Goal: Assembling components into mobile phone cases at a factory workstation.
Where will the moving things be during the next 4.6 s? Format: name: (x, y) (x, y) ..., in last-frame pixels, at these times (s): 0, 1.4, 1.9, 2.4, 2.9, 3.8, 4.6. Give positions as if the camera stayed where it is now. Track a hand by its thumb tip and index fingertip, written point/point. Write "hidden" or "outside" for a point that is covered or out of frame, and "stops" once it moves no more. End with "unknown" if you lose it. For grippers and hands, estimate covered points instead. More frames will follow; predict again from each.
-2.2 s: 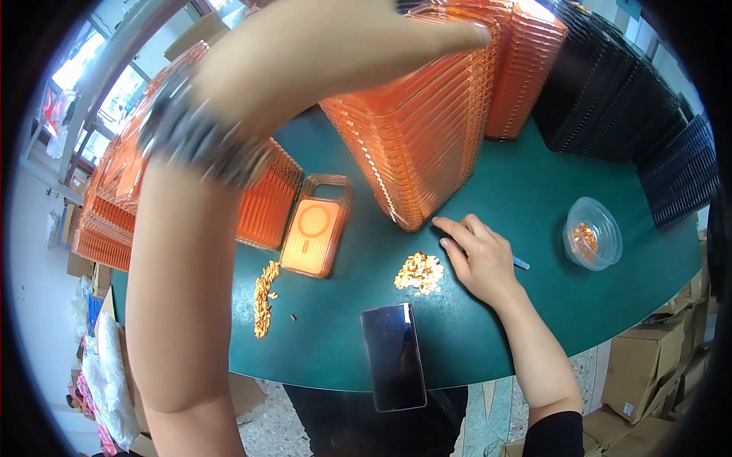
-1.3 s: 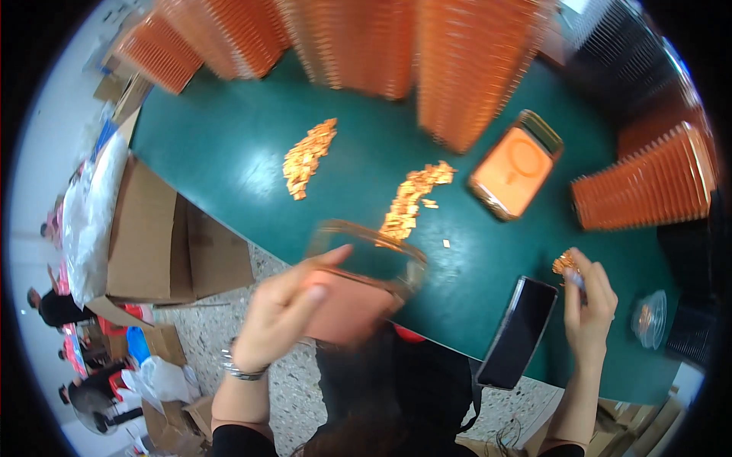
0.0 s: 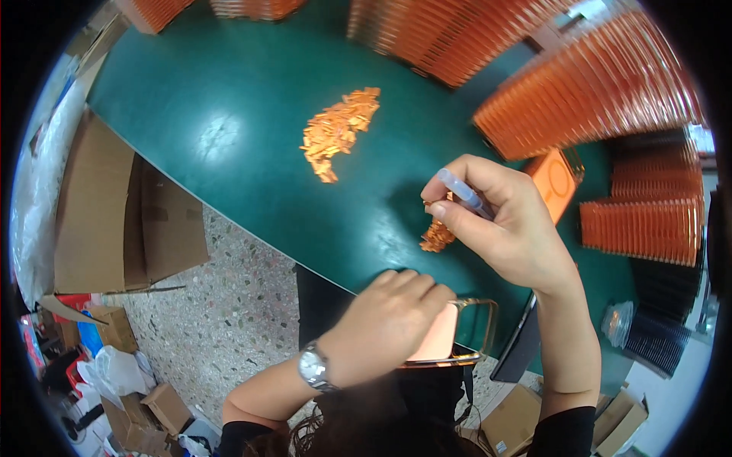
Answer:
orange phone case with clear rim: (432, 334) (458, 329) (458, 326) (449, 329) (449, 344) (465, 342) (465, 329)
light blue pen-like tool: (471, 199) (528, 290) (525, 307) (516, 262) (529, 310) (531, 313) (542, 298)
small orange metallic button: (490, 251) (490, 251) (490, 251) (484, 244) (509, 293) hidden hidden
left hand: (432, 315)/(440, 305) (462, 292)/(456, 285) (458, 295)/(454, 290) (435, 317)/(439, 311) (432, 329)/(448, 317) (465, 306)/(460, 304) (471, 296)/(464, 292)
right hand: (437, 207)/(432, 200) (491, 296)/(493, 279) (482, 302)/(484, 291) (485, 247)/(492, 240) (505, 288)/(515, 282) (498, 315)/(501, 305) (505, 298)/(511, 275)

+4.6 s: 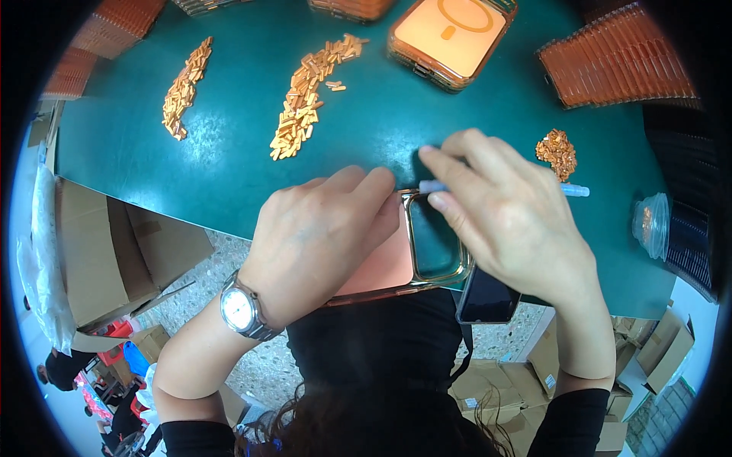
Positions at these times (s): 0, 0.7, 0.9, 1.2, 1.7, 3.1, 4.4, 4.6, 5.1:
orange phone case with clear rim: (387, 254) (375, 252) (370, 271) (421, 266) (441, 249) (424, 287) (454, 247) (502, 83) (448, 24)
light blue pen-like tool: (503, 189) (497, 232) (593, 228) (585, 213) (594, 215) (527, 243) (593, 213) (616, 154) (608, 178)
left hand: (385, 205)/(369, 202) (370, 193)/(371, 183) (343, 199)/(355, 191) (394, 209)/(407, 201) (424, 212)/(433, 196) (425, 236)/(420, 230) (440, 274)/(444, 183) (494, 170)/(454, 90) (459, 60)/outside
right hand: (441, 199)/(433, 162) (431, 234)/(440, 188) (570, 213)/(570, 199) (566, 193)/(565, 184) (572, 198)/(568, 191) (476, 242)/(477, 222) (524, 207)/(538, 170) (599, 149)/(633, 111) (600, 141)/(610, 116)

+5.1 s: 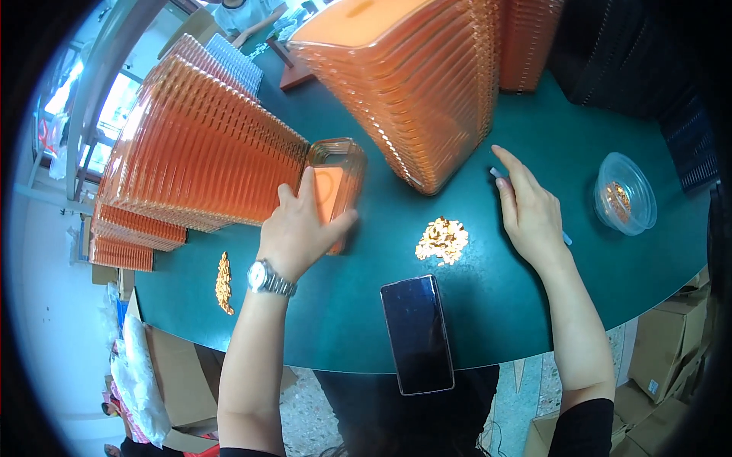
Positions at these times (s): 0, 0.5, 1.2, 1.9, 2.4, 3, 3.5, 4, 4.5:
orange phone case with clear rim: (332, 194) (323, 209) (317, 214) stops
orange phone case with clear rim: (366, 17) (366, 17) outside (306, 356) (372, 369) (378, 366) (376, 362) (376, 364) (374, 369)
light blue pen-like tool: (530, 206) (527, 207) (527, 212) (503, 251) (500, 274) (507, 267) (495, 263) (488, 260) (411, 328)
short stack of orange phone cases: (340, 203) (332, 218) (327, 222) stops
left hand: (349, 217)/(302, 171) (337, 249)/(298, 184) (451, 9)/outside (270, 327)/(278, 313) (359, 342)/(360, 337) (363, 341)/(365, 337) (363, 337)/(363, 335) stops
right hand: (502, 179)/(495, 147) (497, 183)/(493, 152) (490, 195)/(492, 158) (473, 250)/(475, 244) (474, 270)/(469, 261) (483, 265)/(484, 259) (469, 264)/(473, 255) (470, 265)/(471, 255) (387, 341)/(385, 338)

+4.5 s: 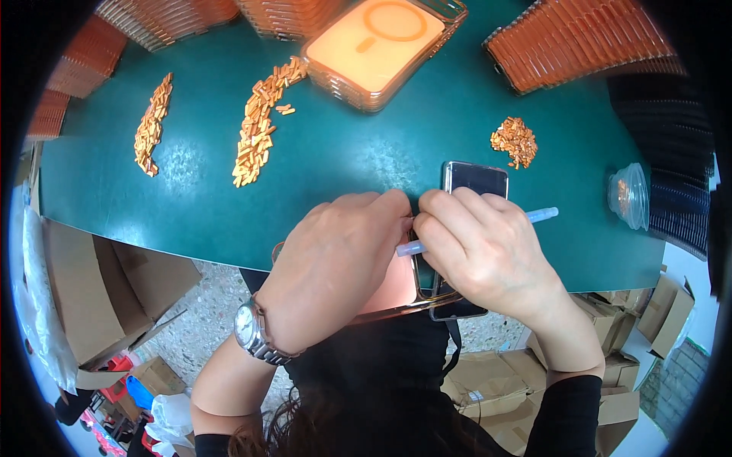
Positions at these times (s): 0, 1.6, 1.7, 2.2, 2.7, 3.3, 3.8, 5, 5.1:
orange phone case with clear rim: (389, 281) (331, 270) (333, 269) (295, 260) (288, 266) (316, 267) (329, 261) (317, 251) (318, 252)
light blue pen-like tool: (478, 231) (449, 214) (443, 218) (373, 152) (339, 122) (398, 193) (394, 188) (417, 189) (415, 183)
left hand: (394, 225)/(387, 225) (337, 222)/(321, 225) (336, 224)/(321, 227) (283, 237)/(283, 224) (276, 241)/(272, 228) (295, 223)/(291, 213) (304, 214)/(297, 209) (299, 211)/(289, 207) (303, 209)/(292, 203)
right hand: (427, 243)/(436, 237) (381, 225)/(366, 196) (378, 227)/(365, 198) (329, 155)/(331, 134) (302, 113)/(307, 103) (353, 212)/(342, 198) (356, 206)/(344, 190) (344, 197)/(338, 182) (346, 201)/(335, 180)

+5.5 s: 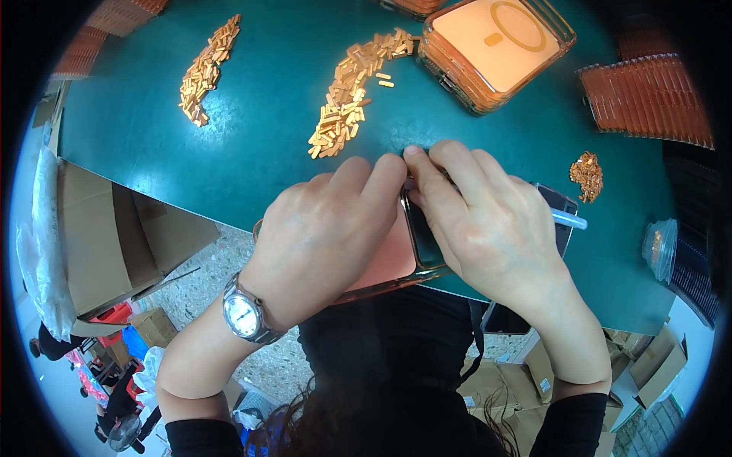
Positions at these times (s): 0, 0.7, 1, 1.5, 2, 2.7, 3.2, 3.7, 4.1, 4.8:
orange phone case with clear rim: (391, 249) (391, 243) (399, 244) (396, 248) (387, 252) (386, 270) (381, 264) (376, 254) (406, 262) (407, 259)
light blue pen-like tool: (503, 206) (503, 192) (506, 199) (505, 203) (496, 197) (352, 110) (253, 66) (430, 154) (494, 204) (506, 195)
left hand: (383, 196)/(382, 185) (374, 192)/(374, 182) (381, 190)/(374, 184) (389, 197)/(376, 191) (388, 209)/(371, 199) (364, 247)/(360, 234) (376, 243)/(391, 212) (345, 224)/(353, 215) (390, 209)/(391, 202) (405, 209)/(385, 203)
right hand: (430, 189)/(426, 161) (425, 198)/(424, 184) (426, 200)/(422, 176) (428, 198)/(416, 159) (434, 215)/(416, 168) (298, 126)/(294, 98) (229, 79)/(242, 71) (390, 171)/(386, 160) (434, 218)/(442, 209) (450, 205)/(450, 185)

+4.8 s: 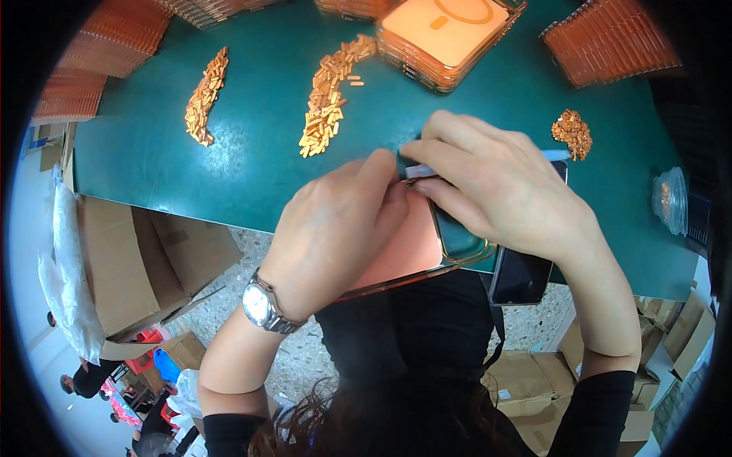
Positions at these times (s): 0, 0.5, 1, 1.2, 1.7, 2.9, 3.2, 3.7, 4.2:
orange phone case with clear rim: (405, 240) (401, 244) (399, 232) (411, 235) (537, 88) (462, 21) stops
orange phone case with clear rim: hidden hidden hidden hidden hidden hidden (584, 25) (386, 221) (445, 242)
light blue pen-like tool: (487, 163) (505, 181) (488, 170) (558, 177) (644, 177) (631, 171) (630, 171) (637, 166) (259, 101)
left hand: (394, 192)/(375, 189) (394, 198)/(371, 195) (371, 180)/(358, 180) (404, 242)/(392, 201) (562, 182)/(463, 72) unknown
right hand: (435, 182)/(432, 164) (441, 208)/(440, 196) (422, 193)/(417, 182) (461, 199)/(459, 175) (618, 135)/(618, 110) (608, 134)/(613, 120) (608, 134)/(612, 119) (630, 152)/(635, 131) (229, 124)/(227, 118)

